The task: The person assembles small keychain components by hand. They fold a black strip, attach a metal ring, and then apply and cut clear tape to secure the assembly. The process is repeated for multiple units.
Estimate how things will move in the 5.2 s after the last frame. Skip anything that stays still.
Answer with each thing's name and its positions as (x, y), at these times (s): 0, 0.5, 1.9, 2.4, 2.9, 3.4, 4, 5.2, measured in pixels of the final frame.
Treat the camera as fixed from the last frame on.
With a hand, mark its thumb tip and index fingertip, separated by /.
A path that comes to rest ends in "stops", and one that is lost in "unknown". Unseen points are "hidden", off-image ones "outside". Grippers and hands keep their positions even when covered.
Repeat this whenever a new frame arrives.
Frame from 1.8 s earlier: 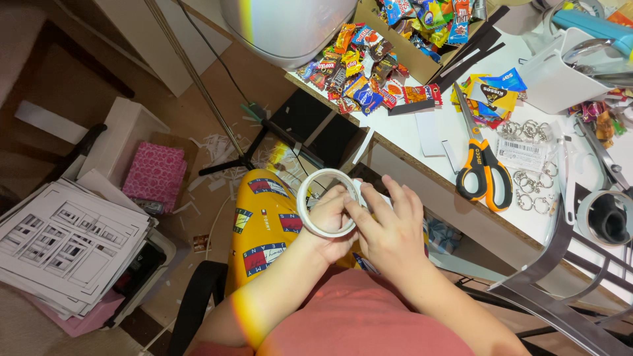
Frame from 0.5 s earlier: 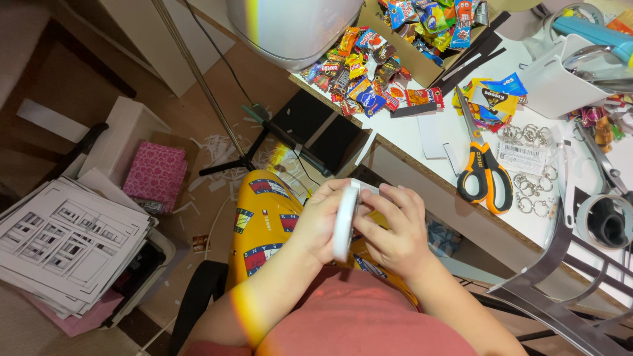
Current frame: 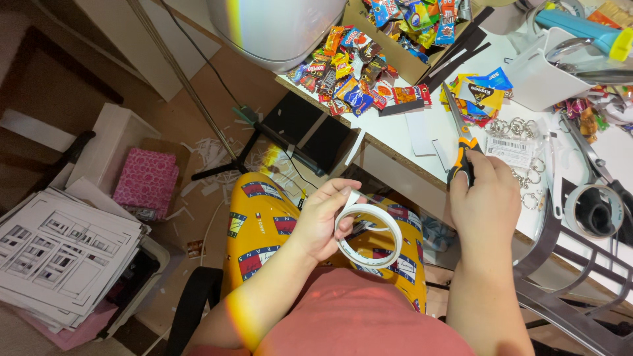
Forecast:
white tape roll: (369, 235) (361, 250) (329, 221) (334, 224) (336, 225) (337, 224) (338, 221) (354, 245)
orange and black scissors: (465, 150) (463, 155) (404, 237) (400, 233) (399, 233) (401, 232) (455, 177) (483, 160)
white rectangular paper piece: (360, 199) (362, 205) (339, 190) (343, 191) (346, 193) (347, 191) (347, 192) (362, 222)
left hand: (350, 191)/(358, 187) (355, 206)/(362, 202) (317, 178)/(318, 181) (323, 182)/(324, 182) (324, 182)/(328, 182) (327, 185)/(327, 185) (327, 186)/(330, 180) (358, 218)/(351, 192)
right hand: (465, 174)/(471, 151) (463, 176)/(475, 144) (434, 261)/(393, 228) (436, 250)/(391, 219) (438, 249)/(391, 217) (432, 255)/(394, 219) (468, 209)/(458, 175) (367, 213)/(364, 190)

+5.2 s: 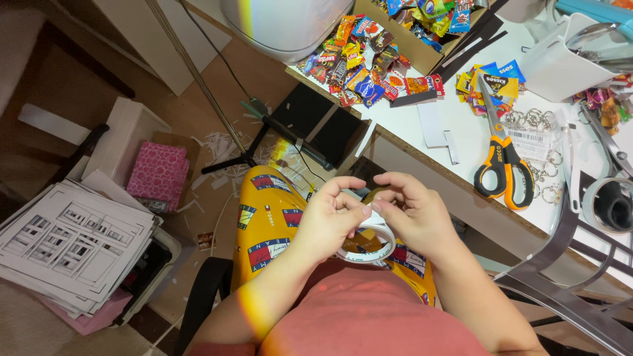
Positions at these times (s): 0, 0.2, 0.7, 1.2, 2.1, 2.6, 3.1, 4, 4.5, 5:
white tape roll: (365, 237) (361, 226) (357, 197) (493, 124) stops
white rectangular paper piece: (373, 215) (367, 198) (355, 166) (352, 172) (365, 185) (367, 204) (363, 228) (364, 240) stops
short black strip with white backing: (451, 147) (451, 147) (451, 147) (451, 147) (451, 147) (445, 155) (399, 184) (374, 194) stops
left hand: (369, 210)/(363, 184) (357, 194)/(351, 176) (332, 169)/(326, 164) (327, 169)/(330, 158) (343, 168)/(348, 173) (353, 179)/(356, 169) (380, 182)/(388, 183) (370, 194)/(378, 192) (367, 196)/(375, 198) (366, 195)/(373, 200)
right hand: (379, 205)/(376, 182) (384, 205)/(387, 177) (386, 191)/(375, 187) (510, 136)/(515, 124) (414, 170)/(423, 158) (449, 169)/(455, 162) (418, 189)/(412, 191) (380, 195)/(379, 189) (380, 197)/(373, 191) (377, 199)/(372, 194)

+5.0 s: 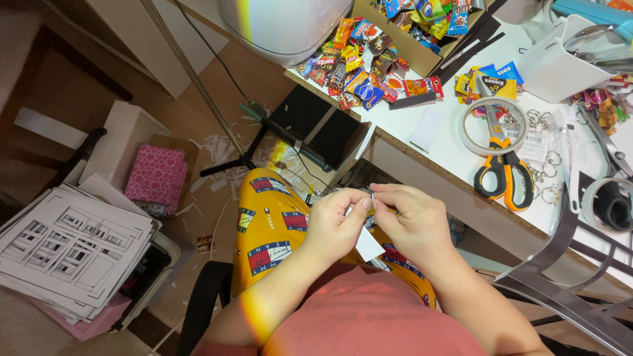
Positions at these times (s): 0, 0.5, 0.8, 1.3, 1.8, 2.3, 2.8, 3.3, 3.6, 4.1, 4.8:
white rectangular paper piece: (368, 244) (369, 241) (368, 241) (369, 238) (347, 221) (349, 222) (351, 215) (356, 188) (358, 181) (363, 184) (361, 187)
short black strip with white backing: (370, 196) (370, 193) (370, 196) (371, 194) (361, 177) (362, 176) (376, 186) (362, 194) (376, 187) (367, 188) (363, 189)
left hand: (366, 197)/(373, 202) (366, 194)/(372, 198) (367, 198)/(373, 200) (366, 196)/(373, 198) (336, 179)/(344, 180) (339, 178)/(346, 179) (341, 175)/(346, 169) (337, 173)/(341, 158) (346, 190)/(348, 162) (351, 195)/(355, 165) (348, 196)/(355, 169)
right hand: (377, 201)/(372, 196) (377, 200)/(371, 194) (376, 201)/(371, 196) (379, 196)/(377, 199) (415, 185)/(413, 190) (393, 189)/(379, 193) (391, 188)/(384, 187) (379, 197)/(376, 192) (392, 187)/(389, 186) (383, 190)/(384, 189) (380, 192)/(381, 192)

